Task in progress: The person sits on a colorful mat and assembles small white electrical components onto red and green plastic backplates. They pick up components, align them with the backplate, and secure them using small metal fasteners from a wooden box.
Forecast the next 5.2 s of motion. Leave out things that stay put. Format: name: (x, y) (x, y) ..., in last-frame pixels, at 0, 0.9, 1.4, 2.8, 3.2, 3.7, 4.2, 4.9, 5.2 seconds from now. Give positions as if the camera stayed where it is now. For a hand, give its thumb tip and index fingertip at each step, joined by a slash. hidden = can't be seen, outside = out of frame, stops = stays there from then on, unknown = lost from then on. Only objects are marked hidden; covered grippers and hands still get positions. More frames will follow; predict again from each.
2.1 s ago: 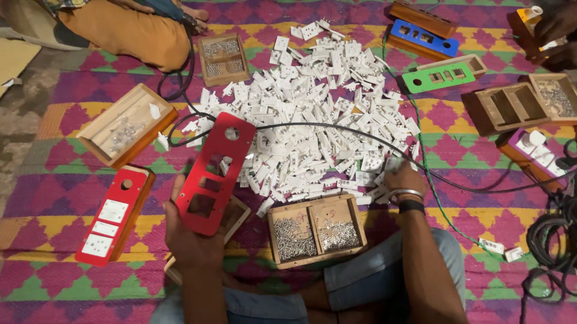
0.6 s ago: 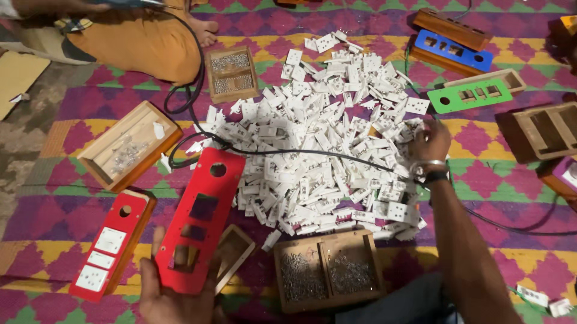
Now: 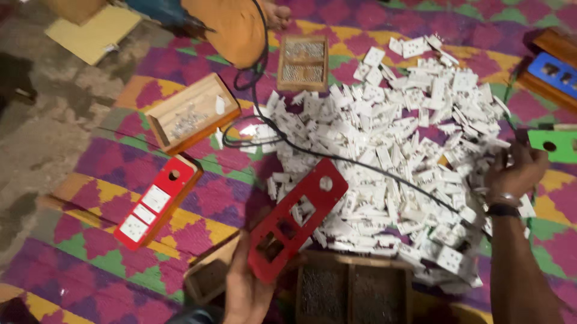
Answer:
red plastic backplate with cutouts: (298, 221) (382, 264) (323, 211) (351, 236) (361, 243) (351, 224) (329, 213) (391, 268) (387, 259)
white socket module: (458, 189) (342, 289) (301, 235) (326, 258) (335, 265) (325, 244) (307, 236) (352, 281) (350, 275)
left hand: (243, 234)/(266, 212) (334, 257)/(355, 247) (293, 221)/(300, 200) (316, 238)/(327, 222) (327, 247)/(337, 231) (318, 235)/(321, 220) (295, 223)/(304, 206) (342, 263)/(361, 252) (354, 271)/(358, 251)
right hand: (491, 151)/(497, 148) (350, 287)/(354, 274) (324, 297)/(329, 270) (358, 280)/(354, 271) (346, 284)/(344, 280) (343, 273)/(352, 273) (335, 295)/(330, 291) (359, 278)/(357, 272) (360, 267)/(369, 274)

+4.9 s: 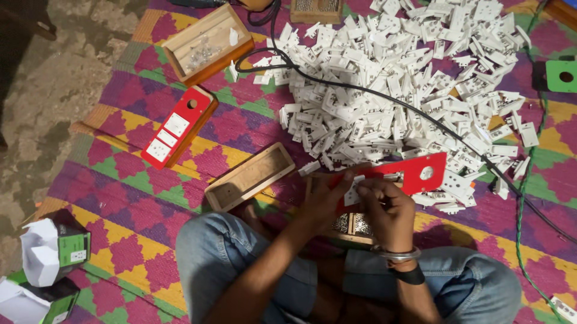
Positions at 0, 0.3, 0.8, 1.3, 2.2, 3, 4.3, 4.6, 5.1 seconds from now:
red plastic backplate with cutouts: (392, 180) (389, 178) (394, 167) (420, 177) (360, 132) (380, 152) (360, 145) (366, 144) (373, 144)
white socket module: (355, 191) (355, 187) (354, 181) (380, 190) (338, 159) (355, 175) (344, 168) (350, 168) (355, 166)
left hand: (348, 175)/(366, 170) (358, 192)/(363, 177) (337, 164)/(345, 155) (362, 205)/(383, 195) (333, 169)/(330, 155) (347, 183)/(343, 167) (340, 178)/(335, 163) (343, 177)/(338, 162) (350, 177)/(348, 160)
right hand: (362, 190)/(361, 185) (364, 183)/(371, 189) (402, 172)/(392, 175) (431, 177)/(418, 182) (363, 223)/(361, 211) (381, 190)/(376, 186) (360, 200)/(357, 182) (367, 205)/(361, 182) (372, 221)/(378, 214)

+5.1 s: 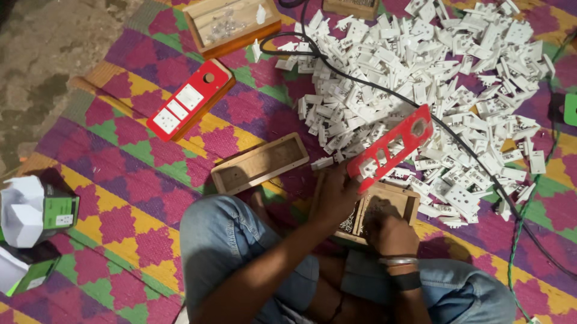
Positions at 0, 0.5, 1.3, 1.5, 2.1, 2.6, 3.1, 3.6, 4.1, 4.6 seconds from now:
red plastic backplate with cutouts: (390, 148) (420, 181) (412, 176) (413, 174) (411, 176) (411, 175) (413, 177) (415, 178) (412, 177) (416, 182)
white socket module: (368, 168) (384, 198) (382, 195) (383, 195) (382, 196) (382, 197) (386, 197) (384, 197) (383, 192) (385, 198)
left hand: (361, 178)/(361, 161) (375, 200)/(379, 181) (374, 201)/(382, 181) (375, 201)/(384, 181) (377, 202)/(382, 181) (377, 202)/(382, 182) (379, 203)/(384, 184) (376, 203)/(383, 183) (372, 196)/(377, 178) (375, 203)/(383, 183)
right hand: (370, 224)/(377, 218) (398, 197)/(401, 193) (393, 192)/(397, 189) (392, 191)/(396, 189) (395, 194)/(398, 192) (392, 193)/(396, 196) (408, 191)/(402, 193) (393, 194)/(398, 194) (404, 198)/(405, 193) (401, 198)/(401, 194)

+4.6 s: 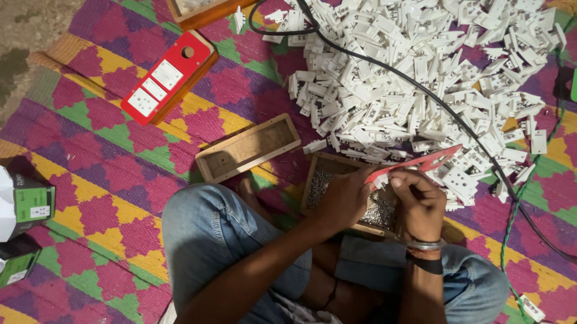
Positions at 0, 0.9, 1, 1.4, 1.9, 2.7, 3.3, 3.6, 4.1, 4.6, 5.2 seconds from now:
red plastic backplate with cutouts: (413, 165) (412, 166) (413, 167) (411, 165) (414, 168) (418, 168) (435, 167) (420, 153) (380, 126) (374, 124) (384, 138)
white socket module: (380, 182) (378, 183) (378, 184) (377, 182) (383, 185) (387, 187) (398, 177) (373, 173) (339, 144) (337, 145) (351, 153)
left hand: (369, 187)/(378, 165) (366, 187)/(375, 163) (366, 188)/(375, 164) (368, 186)/(377, 162) (372, 190)/(381, 167) (377, 194)/(387, 168) (375, 194)/(395, 172) (373, 202)/(371, 144) (342, 155)/(332, 114) (338, 157)/(332, 113) (345, 163)/(348, 120)
right hand: (396, 181)/(396, 176) (392, 180)/(392, 176) (392, 180)/(392, 176) (393, 178)/(396, 174) (402, 174)/(406, 176) (405, 178)/(415, 185) (439, 178)/(434, 184) (409, 178)/(416, 176) (437, 170)/(448, 165) (455, 183)/(467, 167) (457, 154)/(472, 145)

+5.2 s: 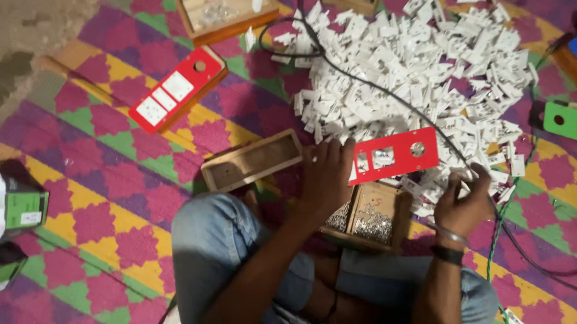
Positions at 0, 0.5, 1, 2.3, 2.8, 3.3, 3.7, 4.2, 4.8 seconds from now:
red plastic backplate with cutouts: (383, 157) (394, 180) (395, 178) (381, 159) (382, 161) (386, 172) (388, 171) (376, 152) (373, 155)
white socket module: (352, 170) (364, 190) (363, 190) (350, 174) (353, 176) (357, 184) (359, 184) (345, 170) (342, 169)
narrow white switch module: (463, 176) (376, 182) (374, 179) (360, 166) (363, 168) (367, 176) (369, 176) (355, 160) (353, 162)
left hand: (345, 179)/(350, 139) (356, 191)/(366, 158) (356, 197)/(363, 159) (345, 181)/(346, 145) (346, 181)/(350, 147) (351, 194)/(357, 154) (355, 199)/(357, 154) (342, 178)/(339, 138) (349, 179)/(341, 142)
right hand: (447, 175)/(461, 167) (379, 191)/(386, 178) (373, 188)/(379, 182) (336, 225)/(333, 214) (364, 207)/(365, 203) (374, 193)/(375, 190) (374, 189)/(386, 194) (330, 215)/(330, 210) (330, 217)/(336, 211)

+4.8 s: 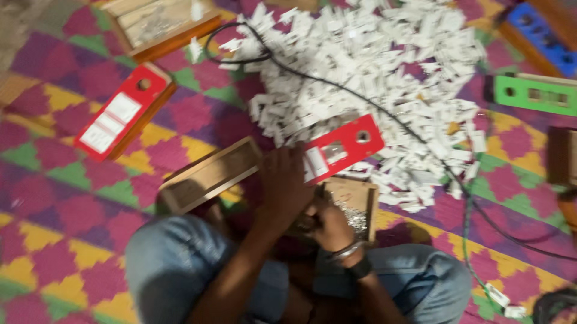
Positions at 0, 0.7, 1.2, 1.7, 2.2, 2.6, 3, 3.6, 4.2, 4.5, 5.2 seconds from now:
red plastic backplate with cutouts: (334, 151) (357, 179) (358, 187) (364, 170) (367, 166) (318, 127) (331, 136) (345, 148) (353, 159) (350, 156) (347, 156)
white socket module: (307, 169) (329, 191) (331, 192) (333, 194) (336, 192) (301, 164) (312, 169) (322, 180) (329, 188) stops
narrow white switch module: (316, 161) (338, 183) (340, 190) (344, 181) (349, 180) (310, 145) (322, 153) (332, 164) (341, 173) stops
left hand: (315, 178)/(301, 142) (320, 202)/(327, 161) (328, 190)/(334, 166) (343, 206)/(334, 164) (348, 203)/(348, 179) (293, 152)/(296, 141) (303, 156)/(307, 145) (317, 164)/(322, 157) (327, 172)/(330, 165) (327, 170)/(329, 162) (323, 172)/(327, 166)
right hand: (304, 219)/(309, 211) (352, 184)/(351, 176) (349, 179)/(353, 179) (384, 175)/(381, 176) (392, 173)/(386, 176) (331, 225)/(333, 210) (331, 220)/(332, 208) (359, 186)/(356, 182) (350, 181)/(347, 181) (348, 179)/(350, 179) (355, 178)/(352, 183)

